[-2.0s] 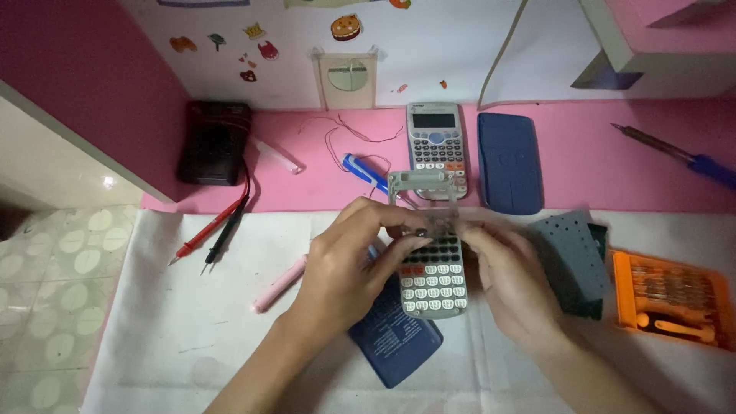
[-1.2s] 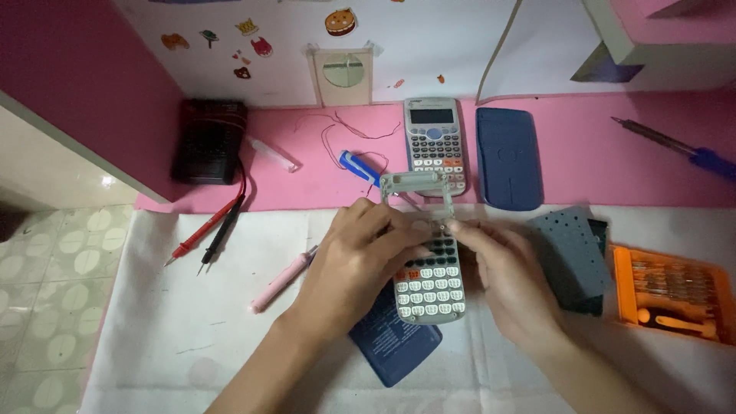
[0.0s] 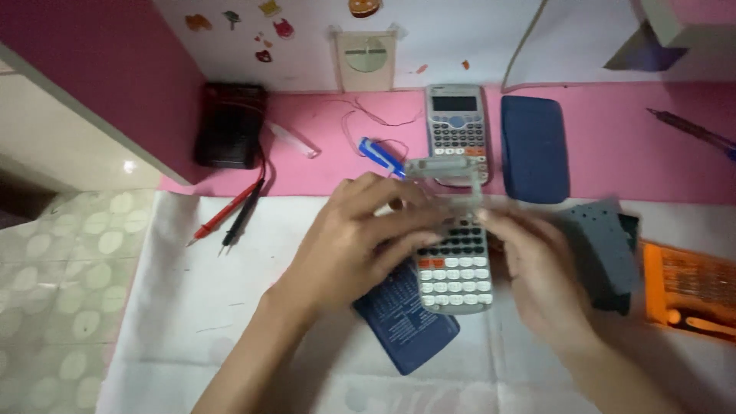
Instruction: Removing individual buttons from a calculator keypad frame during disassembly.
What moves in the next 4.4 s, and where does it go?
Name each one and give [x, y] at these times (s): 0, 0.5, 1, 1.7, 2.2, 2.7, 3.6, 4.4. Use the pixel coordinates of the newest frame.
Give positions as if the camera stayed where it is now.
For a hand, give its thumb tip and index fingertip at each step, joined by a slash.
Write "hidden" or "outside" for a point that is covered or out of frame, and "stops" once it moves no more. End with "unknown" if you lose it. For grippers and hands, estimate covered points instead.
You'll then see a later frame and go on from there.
left hand: [434, 237]/[449, 216] [362, 207]/[364, 205] [361, 261]/[367, 255] [354, 258]/[360, 264] [354, 243]/[366, 251] [379, 204]/[384, 208] [402, 200]/[417, 173] [403, 208]/[404, 180]
right hand: [481, 212]/[467, 203] [492, 202]/[469, 199] [495, 204]/[470, 202] [491, 207]/[475, 203] [489, 208]/[471, 207] [487, 208]/[463, 206] [486, 210]/[465, 205] [484, 213]/[466, 211]

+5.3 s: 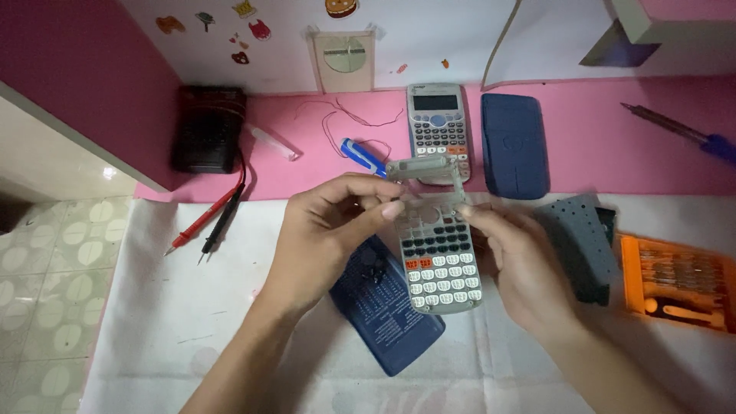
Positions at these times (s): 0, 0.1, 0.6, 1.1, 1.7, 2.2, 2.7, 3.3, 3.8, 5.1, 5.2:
left hand: [396, 208]/[401, 190] [405, 218]/[403, 200] [413, 239]/[424, 239] [412, 239]/[424, 238] [417, 242]/[430, 235] [419, 249]/[435, 239] [422, 251]/[433, 243] [427, 247]/[436, 229] [424, 241]/[432, 232] [399, 210]/[401, 210] [399, 212]/[403, 209]
right hand: [465, 208]/[448, 206] [465, 208]/[447, 206] [455, 215]/[436, 211] [456, 213]/[440, 220] [456, 213]/[435, 208] [462, 209]/[439, 200] [463, 209]/[439, 204] [470, 207]/[448, 195] [469, 207]/[445, 201] [466, 205]/[443, 204] [456, 218]/[435, 207]

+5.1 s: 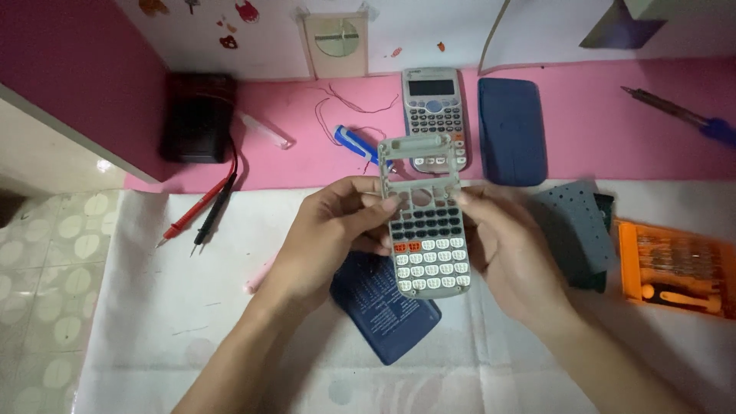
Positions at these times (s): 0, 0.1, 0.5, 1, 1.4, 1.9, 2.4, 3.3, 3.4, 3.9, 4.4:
grey calculator keypad frame: [424, 215] [426, 216] [433, 241] [428, 232] [410, 212] [414, 213] [409, 206] [440, 166] [438, 164] [435, 165] [398, 205]
left hand: [393, 200]/[395, 199] [393, 201]/[398, 199] [404, 218]/[411, 208] [398, 213]/[402, 203] [377, 197]/[379, 194] [383, 202]/[384, 198] [387, 197]/[380, 193] [357, 155]/[368, 160] [349, 153]/[364, 158] [325, 155]/[343, 175] [352, 164]/[375, 183]
right hand: [462, 194]/[439, 193] [451, 206]/[430, 196] [424, 235]/[409, 216] [428, 220]/[406, 199] [457, 189]/[426, 185] [439, 215]/[452, 180] [407, 250]/[408, 204] [481, 189]/[473, 161] [481, 188]/[473, 157] [482, 190]/[468, 154] [433, 230]/[400, 207]

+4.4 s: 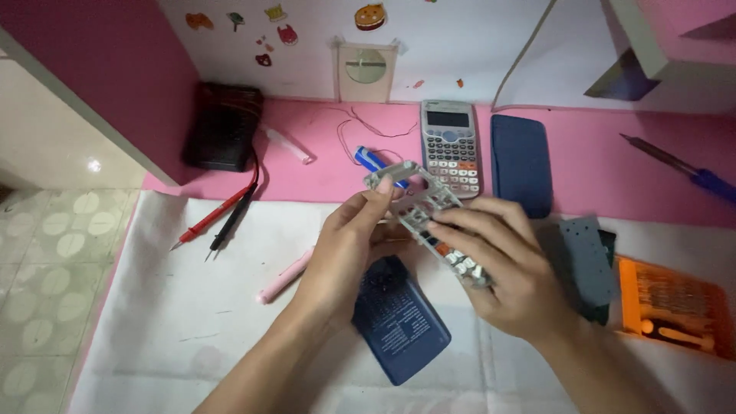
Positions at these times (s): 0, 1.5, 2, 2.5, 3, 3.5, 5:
grey calculator keypad frame: [429, 223] [432, 224] [438, 210] [464, 187] [474, 183] [476, 181] [467, 191]
left hand: [389, 182]/[406, 202] [406, 191]/[425, 181] [393, 176]/[409, 200] [388, 172]/[408, 195] [413, 195]/[430, 202] [423, 213]/[444, 205] [440, 227]/[453, 199]
right hand: [461, 250]/[432, 226] [467, 254]/[431, 224] [459, 234]/[449, 209] [487, 205]/[476, 198] [501, 198]/[485, 201] [499, 194]/[487, 195] [489, 205]/[477, 211]

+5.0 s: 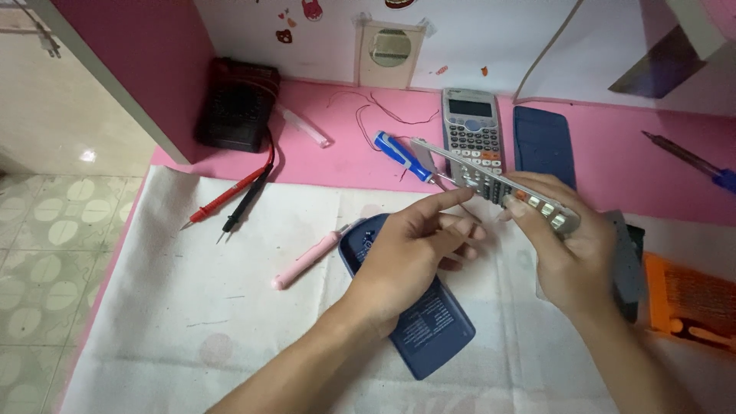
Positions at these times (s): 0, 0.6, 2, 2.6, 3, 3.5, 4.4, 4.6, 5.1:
grey calculator keypad frame: [493, 186] [494, 185] [494, 187] [470, 201] [456, 198] [448, 194] [473, 198] [474, 196] [479, 202]
left hand: [465, 222]/[476, 194] [474, 228]/[479, 198] [474, 233]/[481, 197] [443, 178]/[452, 206] [444, 191]/[453, 192] [426, 185]/[442, 176] [469, 261]/[481, 248] [477, 253]/[482, 247] [480, 254]/[475, 242]
right hand: [518, 201]/[503, 207] [519, 198]/[505, 192] [517, 199]/[503, 212] [492, 221]/[476, 197] [487, 232]/[458, 200] [469, 254]/[493, 165] [503, 204]/[471, 175] [502, 211]/[470, 182] [509, 200]/[477, 176]

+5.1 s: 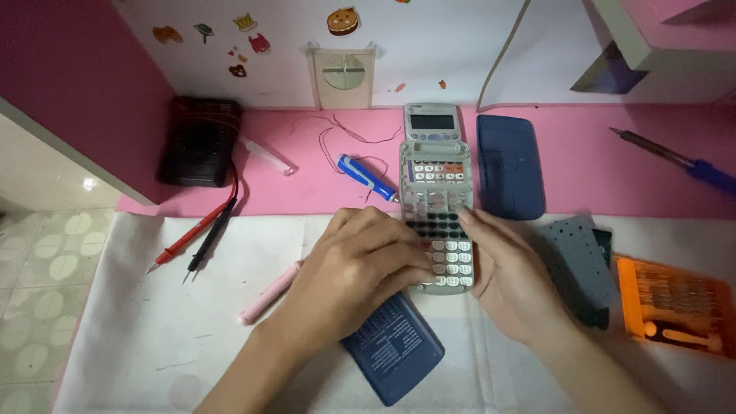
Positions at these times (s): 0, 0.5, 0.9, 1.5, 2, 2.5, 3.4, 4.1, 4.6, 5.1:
grey calculator keypad frame: [437, 217] [437, 219] [441, 214] [444, 215] [445, 214] [430, 226] [413, 234] [434, 215] [435, 214] [411, 238]
left hand: [430, 275]/[427, 263] [414, 251]/[418, 238] [415, 257]/[429, 241] [417, 280]/[425, 264] [429, 278]/[403, 259] [414, 249]/[384, 248] [398, 248]/[382, 218] [341, 307]/[353, 290] [309, 261]/[328, 261] [332, 262]/[332, 255]
right hand: [462, 214]/[435, 191] [467, 215]/[438, 200] [467, 210]/[439, 188] [470, 211]/[446, 186] [472, 210]/[441, 188] [452, 218]/[424, 204] [423, 259]/[408, 221] [444, 239]/[426, 202] [446, 238]/[429, 198] [425, 259]/[405, 223]

